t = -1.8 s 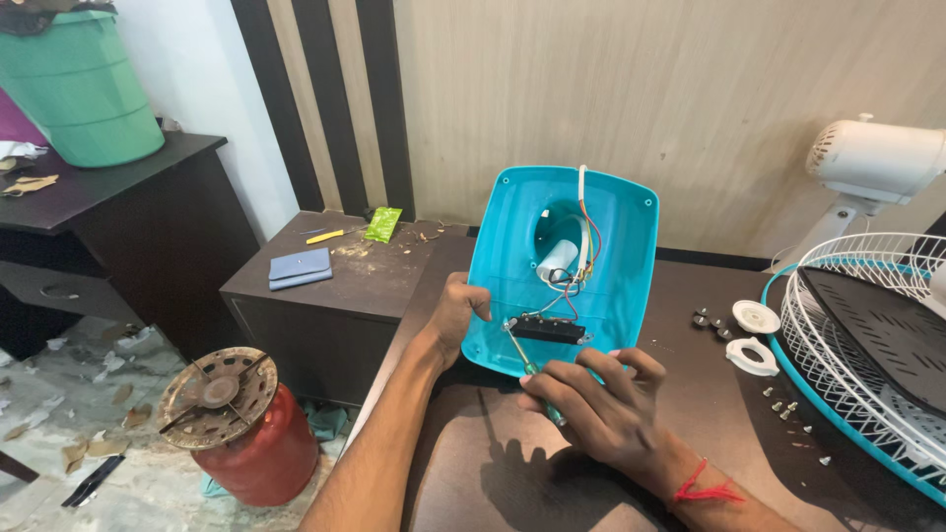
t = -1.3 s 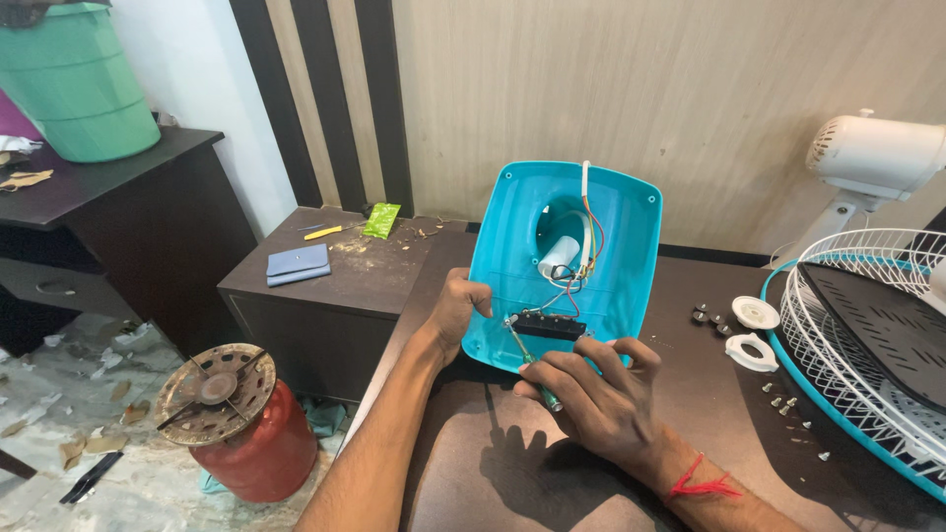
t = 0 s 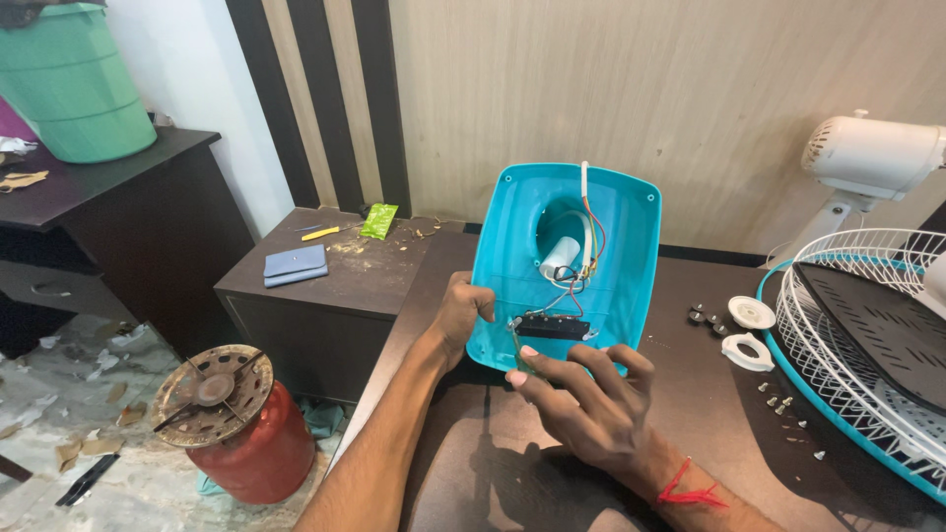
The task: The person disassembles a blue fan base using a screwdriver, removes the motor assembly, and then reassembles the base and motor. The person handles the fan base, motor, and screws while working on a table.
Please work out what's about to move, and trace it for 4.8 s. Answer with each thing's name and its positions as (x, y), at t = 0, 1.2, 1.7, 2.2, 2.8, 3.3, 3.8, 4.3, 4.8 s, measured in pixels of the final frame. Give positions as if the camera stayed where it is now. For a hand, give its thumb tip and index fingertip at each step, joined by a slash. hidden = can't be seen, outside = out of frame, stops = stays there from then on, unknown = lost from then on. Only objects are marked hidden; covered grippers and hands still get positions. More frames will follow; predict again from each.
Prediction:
right hand: (528, 377)/(517, 370) (522, 390)/(528, 372) (521, 388)/(524, 371) (506, 400)/(535, 379) (506, 401)/(541, 382) (509, 396)/(546, 375) (519, 377)/(538, 356) (514, 396)/(524, 381) (533, 382)/(523, 379)

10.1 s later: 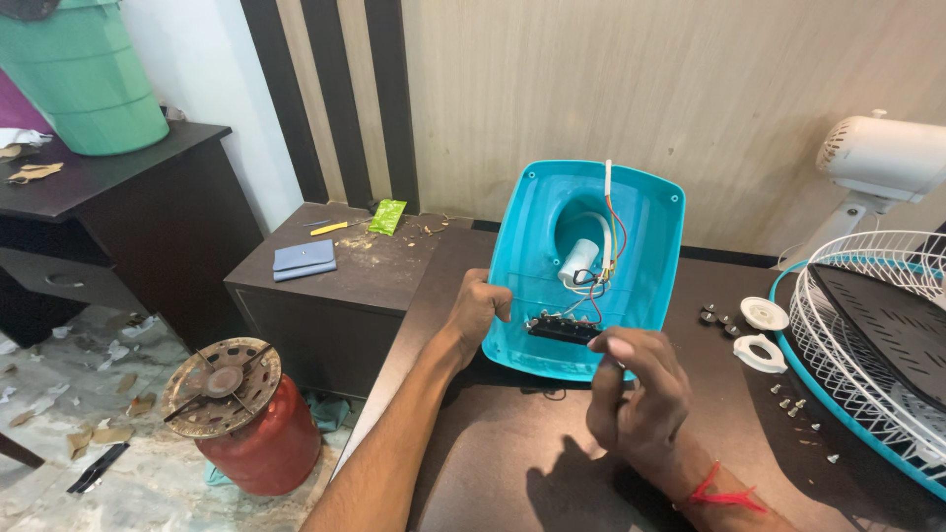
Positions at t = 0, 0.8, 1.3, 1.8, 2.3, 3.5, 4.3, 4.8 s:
green screwdriver: (624, 362) (651, 365) (660, 369) (708, 381) (846, 482) (899, 471) (772, 390) (714, 361)
small silver screw: (529, 322) (527, 324) (534, 331) (576, 353) (723, 442) (848, 461) stops
right hand: (606, 343)/(618, 332) (545, 345)/(527, 321) (534, 342)/(545, 331) (569, 379)/(580, 370) (727, 446)/(721, 427) (878, 474)/(886, 408) (615, 370)/(622, 343) (581, 352)/(592, 332)

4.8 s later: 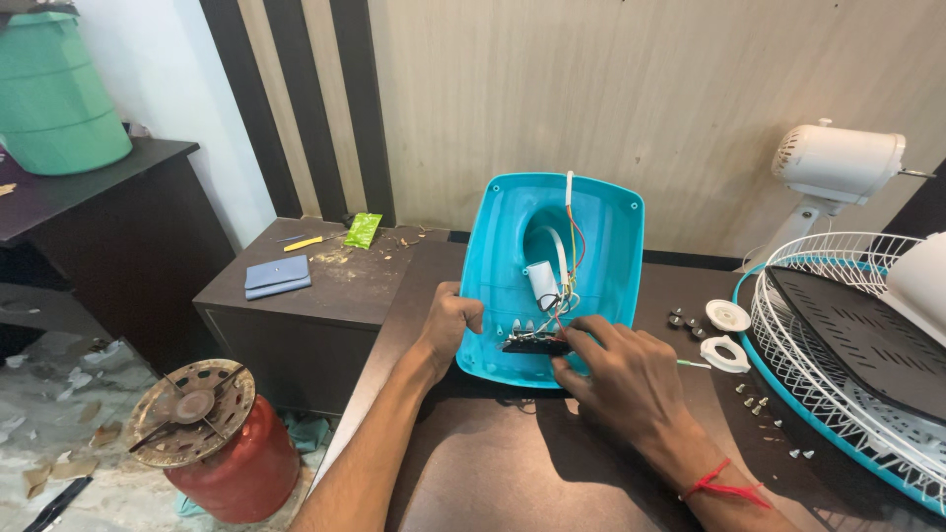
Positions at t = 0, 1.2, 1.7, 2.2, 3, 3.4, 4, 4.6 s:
green screwdriver: (684, 364) hidden (639, 337) (616, 332) (575, 324) (604, 312) (697, 288) (660, 311)
black switch assembly with wires: (538, 344) (573, 310) (577, 310) (551, 323) (524, 319) (552, 287) (555, 250) (546, 245)
left hand: (477, 319)/(473, 322) (476, 317)/(474, 322) (478, 318)/(473, 322) (479, 318)/(469, 323) (499, 314)/(507, 306) (487, 318)/(494, 316) stops
right hand: (558, 359)/(567, 339) (596, 328)/(611, 302) (597, 340)/(607, 318) (580, 340)/(596, 331) (542, 339)/(555, 317) (561, 310)/(573, 277) (575, 263)/(580, 252) (563, 272)/(562, 240)

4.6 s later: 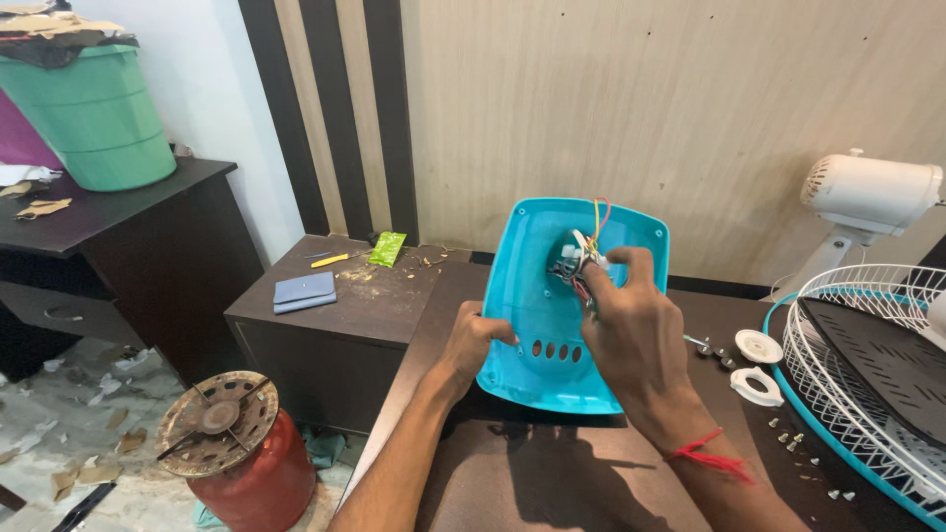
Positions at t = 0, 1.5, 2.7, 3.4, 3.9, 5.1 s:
green screwdriver: (689, 340) (703, 214) (649, 221) (642, 290) (711, 349) (692, 342)
black switch assembly with wires: (573, 270) (574, 291) (574, 299) (572, 302) (567, 295) (564, 282)
bundled white power cord with plug: hidden hidden (642, 335) (588, 354) (574, 355) (585, 358)
left hand: (509, 338)/(514, 338) (510, 337)/(518, 337) (511, 331)/(517, 333) (518, 331)/(530, 324) (519, 328)/(531, 321) (524, 322)/(531, 321)
right hand: (590, 297)/(589, 266) (640, 231)/(608, 219) (593, 252)/(633, 256) (573, 301)/(606, 292) (559, 372)/(546, 290) (560, 297)/(562, 272)

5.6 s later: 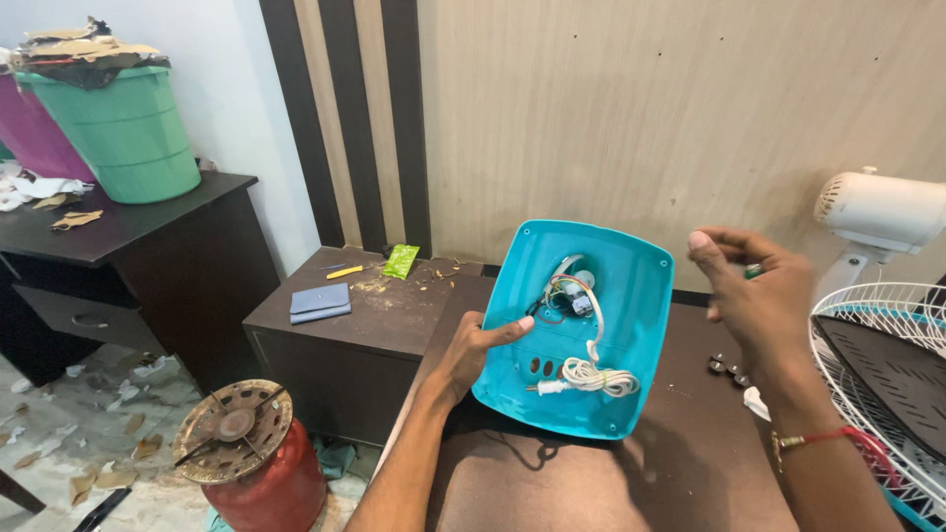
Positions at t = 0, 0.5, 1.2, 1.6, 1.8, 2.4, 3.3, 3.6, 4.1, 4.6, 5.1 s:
blue fan base with stand and motor: (573, 330) (552, 329) (551, 332) (552, 336) (562, 338) (583, 332) (559, 368) (551, 381) (539, 387) (545, 392) (551, 384)
green screwdriver: (754, 272) (669, 323) hidden hidden hidden hidden hidden hidden hidden hidden hidden
black switch assembly with wires: (573, 301) (555, 302) (553, 301) (553, 301) (560, 306) (579, 318) hidden hidden hidden hidden hidden
bundled white power cord with plug: (596, 378) (566, 382) (557, 381) (555, 388) (557, 394) (587, 393) hidden hidden hidden hidden hidden
left hand: (525, 325)/(534, 331) (480, 293)/(492, 329) (475, 295)/(463, 336) (477, 305)/(474, 335) (476, 305)/(470, 336) (455, 299)/(517, 300) (453, 294)/(505, 345) (484, 316)/(495, 356) (493, 330)/(507, 355) (503, 339)/(515, 351) (521, 344)/(544, 320)
right hand: (683, 239)/(687, 235) (633, 305)/(614, 296) (601, 270)/(579, 282) (587, 256)/(568, 267) (593, 242)/(574, 254) (627, 211)/(617, 228) (578, 273)/(596, 218) (551, 310)/(579, 238) (526, 338)/(558, 257) (514, 342)/(562, 273) (560, 348)/(565, 267)

